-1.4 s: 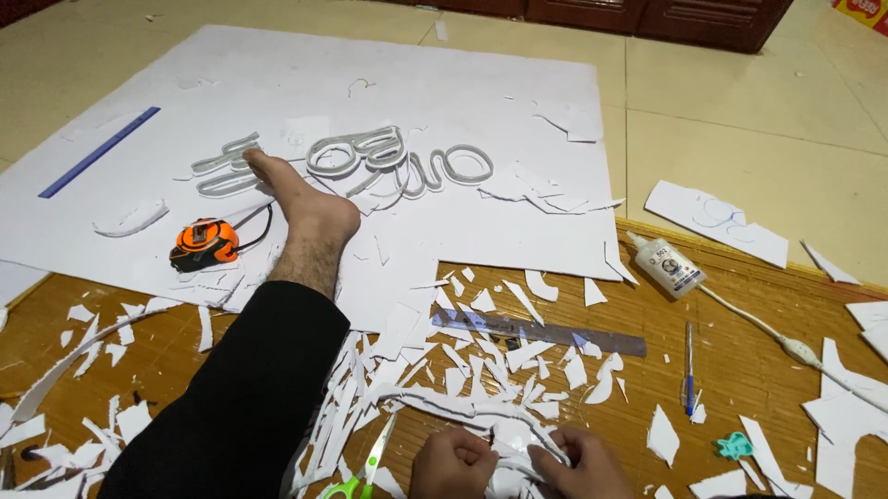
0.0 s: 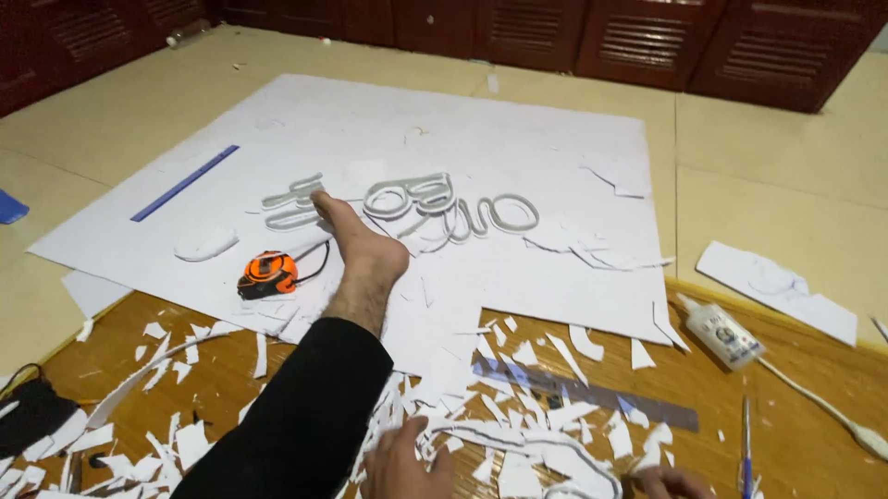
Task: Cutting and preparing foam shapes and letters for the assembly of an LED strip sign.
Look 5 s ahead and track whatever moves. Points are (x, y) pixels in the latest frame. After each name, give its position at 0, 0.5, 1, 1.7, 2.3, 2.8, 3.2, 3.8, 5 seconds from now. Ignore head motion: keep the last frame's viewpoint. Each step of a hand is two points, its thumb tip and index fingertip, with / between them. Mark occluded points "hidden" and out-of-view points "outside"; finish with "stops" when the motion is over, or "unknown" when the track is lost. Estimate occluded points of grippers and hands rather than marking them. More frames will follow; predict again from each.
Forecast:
white foam cutout with curved outline: (548, 450) (544, 435) (582, 462) (587, 459) (587, 458) (560, 456) (553, 446) (559, 452) (547, 449)
yellow utility knife: hidden hidden hidden outside (474, 434) (513, 479) (535, 487) (531, 477) (536, 483)
left hand: (309, 205)/(330, 216) (302, 193)/(321, 207) (307, 206)/(321, 216) (324, 211)/(327, 209) (321, 211)/(332, 215) (320, 207)/(331, 211) (383, 237)/(331, 198) (340, 203)/(337, 212) (336, 205)/(338, 211)

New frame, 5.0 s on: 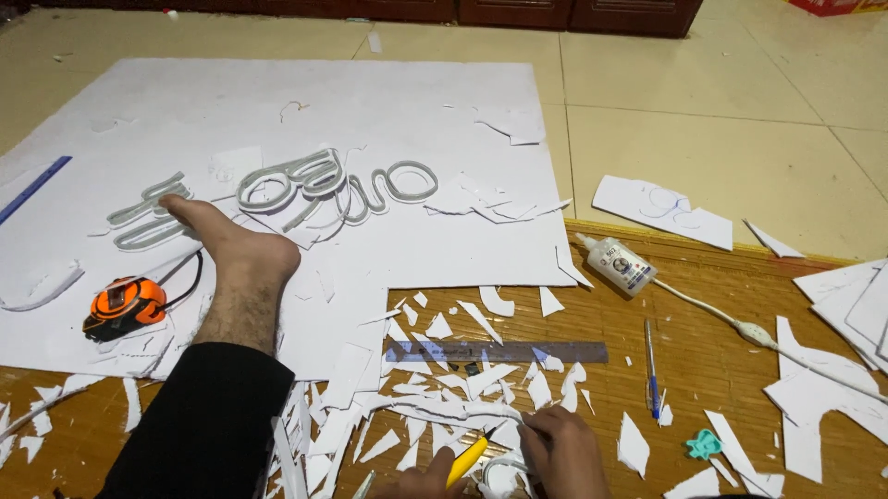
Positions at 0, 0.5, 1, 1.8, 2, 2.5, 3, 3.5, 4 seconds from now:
white foam cutout with curved outline: (481, 416) (484, 417) (483, 416) (477, 423) (476, 428) (473, 428) (463, 442) (440, 450) (473, 448)
yellow utility knife: (468, 459) (481, 467) (478, 472) (472, 479) (471, 484) outside (432, 492) outside outside
left hand: (168, 216)/(187, 219) (174, 213)/(185, 220) (157, 221)/(184, 221) (155, 219)/(181, 221) (171, 209)/(181, 221) (154, 216)/(181, 219) (150, 220)/(177, 220) stops
right hand: (526, 435)/(528, 428) (527, 436)/(536, 433) (527, 436)/(534, 431) (521, 439)/(528, 438) (520, 444)/(524, 439) (513, 442)/(523, 441) (506, 477)/(512, 456) outside (559, 493)/(559, 483)

